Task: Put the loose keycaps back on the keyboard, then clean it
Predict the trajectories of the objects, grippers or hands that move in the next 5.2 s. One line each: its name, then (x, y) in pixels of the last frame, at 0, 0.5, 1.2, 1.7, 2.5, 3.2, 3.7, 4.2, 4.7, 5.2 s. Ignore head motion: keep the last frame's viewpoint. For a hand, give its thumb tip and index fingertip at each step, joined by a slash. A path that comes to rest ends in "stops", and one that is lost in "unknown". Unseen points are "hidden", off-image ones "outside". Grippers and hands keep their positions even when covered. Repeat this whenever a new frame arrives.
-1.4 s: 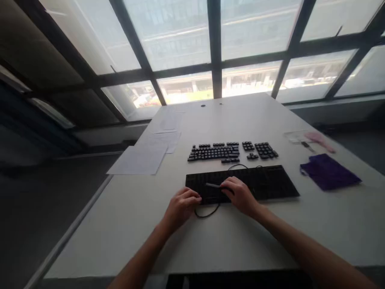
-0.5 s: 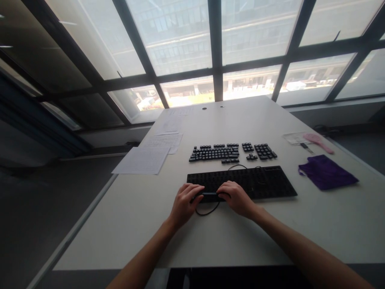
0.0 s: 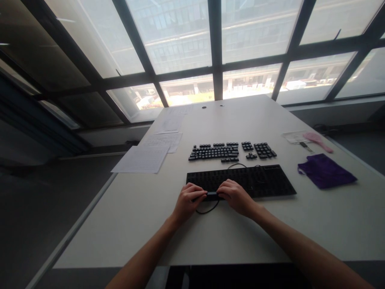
left hand: (206, 195)/(208, 193) (206, 196)/(208, 194) (206, 197)/(208, 196) (206, 196)/(207, 194) (206, 196)/(208, 193) (207, 196)/(208, 196) (201, 196)/(208, 196) (200, 196)/(207, 195) (205, 184)/(209, 180) (224, 160)/(225, 160)
right hand: (220, 194)/(217, 195) (224, 194)/(222, 195) (224, 196)/(223, 198) (224, 194)/(223, 196) (224, 192)/(223, 196) (224, 194)/(227, 198) (232, 189)/(227, 196) (232, 193)/(226, 196) (237, 179)/(229, 179) (229, 159)/(227, 161)

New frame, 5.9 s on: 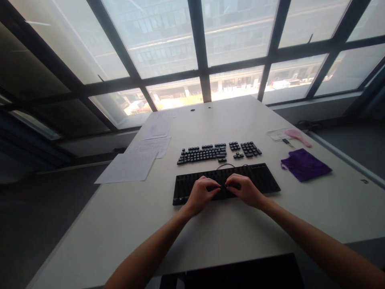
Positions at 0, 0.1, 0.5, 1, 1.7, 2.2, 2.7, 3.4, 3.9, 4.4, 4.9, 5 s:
black modifier keycap: (226, 186) (227, 190) (227, 192) (226, 194) (227, 194) (227, 194) (227, 194) hidden hidden hidden hidden hidden
black modifier keycap: (220, 161) (220, 161) (220, 161) (220, 161) (220, 161) (220, 161) (220, 161) (235, 191) (234, 191) stops
black modifier keycap: (224, 160) (224, 160) (224, 160) (224, 160) (224, 160) (224, 160) (223, 160) (240, 189) (239, 191) stops
left hand: (220, 189)/(221, 187) (223, 193)/(224, 191) (222, 195)/(224, 194) (223, 196)/(225, 198) (222, 197)/(223, 199) (220, 179)/(222, 177) (221, 162)/(222, 161) (236, 194)/(237, 189) (235, 194)/(236, 191) (236, 195)/(237, 194) stops
right hand: (228, 188)/(226, 187) (229, 192)/(227, 192) (228, 194)/(226, 195) (227, 194)/(229, 200) (228, 194)/(231, 200) (230, 174)/(228, 175) (224, 161)/(223, 161) (242, 191)/(241, 191) (240, 192)/(239, 193) (239, 192)/(242, 197) stops

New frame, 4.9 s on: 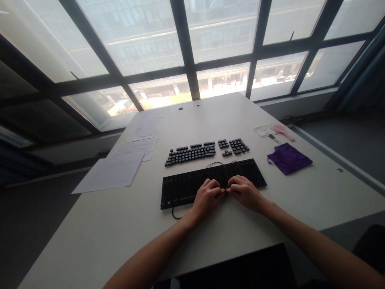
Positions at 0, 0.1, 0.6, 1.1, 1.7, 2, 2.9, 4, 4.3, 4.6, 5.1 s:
black arrow keycap: (224, 154) (224, 154) (224, 154) (224, 154) (224, 154) (224, 154) (223, 156) (232, 187) stops
black arrow keycap: (227, 154) (227, 154) (227, 154) (227, 154) (227, 154) (227, 154) (228, 155) (237, 187) stops
left hand: (225, 192)/(224, 194) (224, 192)/(224, 194) (224, 192)/(224, 192) (224, 193)/(224, 191) (221, 193)/(222, 190) (218, 179)/(219, 176) (222, 156)/(222, 155) (231, 191)/(234, 188) stops
right hand: (228, 191)/(231, 195) (228, 190)/(231, 195) (228, 190)/(231, 195) (229, 191)/(232, 195) (232, 192)/(224, 193) (237, 175)/(232, 175) (228, 153)/(227, 157) (238, 188)/(237, 191) stops

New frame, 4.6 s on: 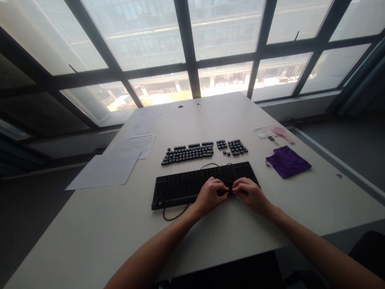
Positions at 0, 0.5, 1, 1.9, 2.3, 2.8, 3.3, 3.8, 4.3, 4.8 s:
black arrow keycap: (224, 153) (224, 153) (224, 153) (224, 153) (224, 153) (224, 153) (224, 153) (225, 152) (232, 183) (232, 185)
black arrow keycap: (229, 154) (229, 154) (229, 154) (229, 154) (229, 154) (229, 154) (229, 154) (229, 153) (239, 184) (238, 187)
left hand: (227, 194)/(230, 192) (227, 194)/(230, 191) (227, 191)/(230, 189) (227, 194)/(229, 194) (228, 193)/(230, 195) (229, 193)/(229, 195) (223, 154)/(224, 152) (225, 152)/(226, 152) (232, 186)/(233, 184) (232, 185)/(234, 186)
right hand: (234, 190)/(235, 194) (234, 190)/(234, 194) (234, 190)/(234, 194) (234, 190)/(234, 194) (234, 189)/(235, 195) (234, 192)/(234, 196) (232, 153)/(229, 154) (229, 152)/(228, 155) (240, 188)/(238, 188) (240, 189)/(238, 193)

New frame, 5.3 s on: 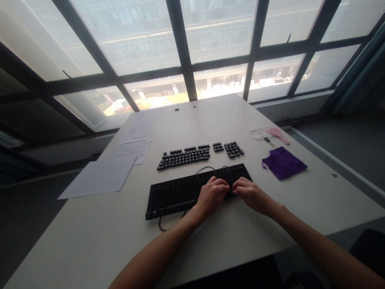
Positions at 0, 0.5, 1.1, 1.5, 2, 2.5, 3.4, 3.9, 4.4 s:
black keyboard base: (202, 189) (202, 189) (202, 189) (200, 191) (194, 194) stops
wide black keycap: (233, 156) (233, 156) (233, 156) (233, 156) (233, 156) (231, 156) (237, 179) (235, 189) (235, 188)
small black keycap: (238, 154) (238, 154) (238, 154) (238, 154) (238, 154) (238, 154) (245, 176) (242, 185) (241, 187)
left hand: (229, 189)/(232, 190) (229, 191)/(231, 193) (227, 189)/(230, 187) (238, 207)/(237, 187) (231, 195)/(231, 180) (232, 155)/(232, 157) (234, 183)/(236, 180) (233, 192)/(236, 189) (233, 192)/(238, 188)
right hand: (235, 191)/(235, 199) (234, 191)/(233, 195) (241, 193)/(234, 190) (248, 187)/(244, 178) (245, 172)/(241, 168) (240, 156)/(237, 155) (244, 177)/(243, 177) (243, 187)/(242, 188) (243, 187)/(240, 192)

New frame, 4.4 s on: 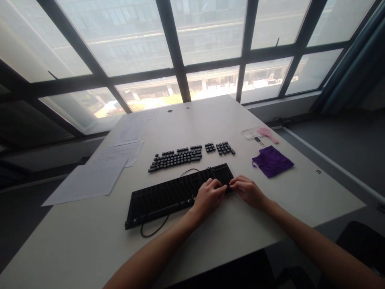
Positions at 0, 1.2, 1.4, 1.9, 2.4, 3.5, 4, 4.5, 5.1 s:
tall black keycap: (233, 152) (233, 151) (234, 153) (236, 181) (235, 184) hidden hidden hidden hidden
left hand: (224, 191)/(228, 188) (224, 195)/(229, 188) (225, 195)/(229, 188) (225, 196)/(229, 188) (225, 195)/(229, 188) (168, 169)/(171, 167) (139, 177)/(144, 174) (153, 172)/(154, 169) (152, 176)/(154, 174)
right hand: (233, 187)/(230, 192) (233, 153)/(232, 152) (236, 156)/(235, 154) (236, 183)/(236, 181) (236, 185)/(233, 185) (212, 188)/(207, 189) (182, 197)/(177, 198) (167, 177)/(165, 176) (158, 171)/(160, 173)

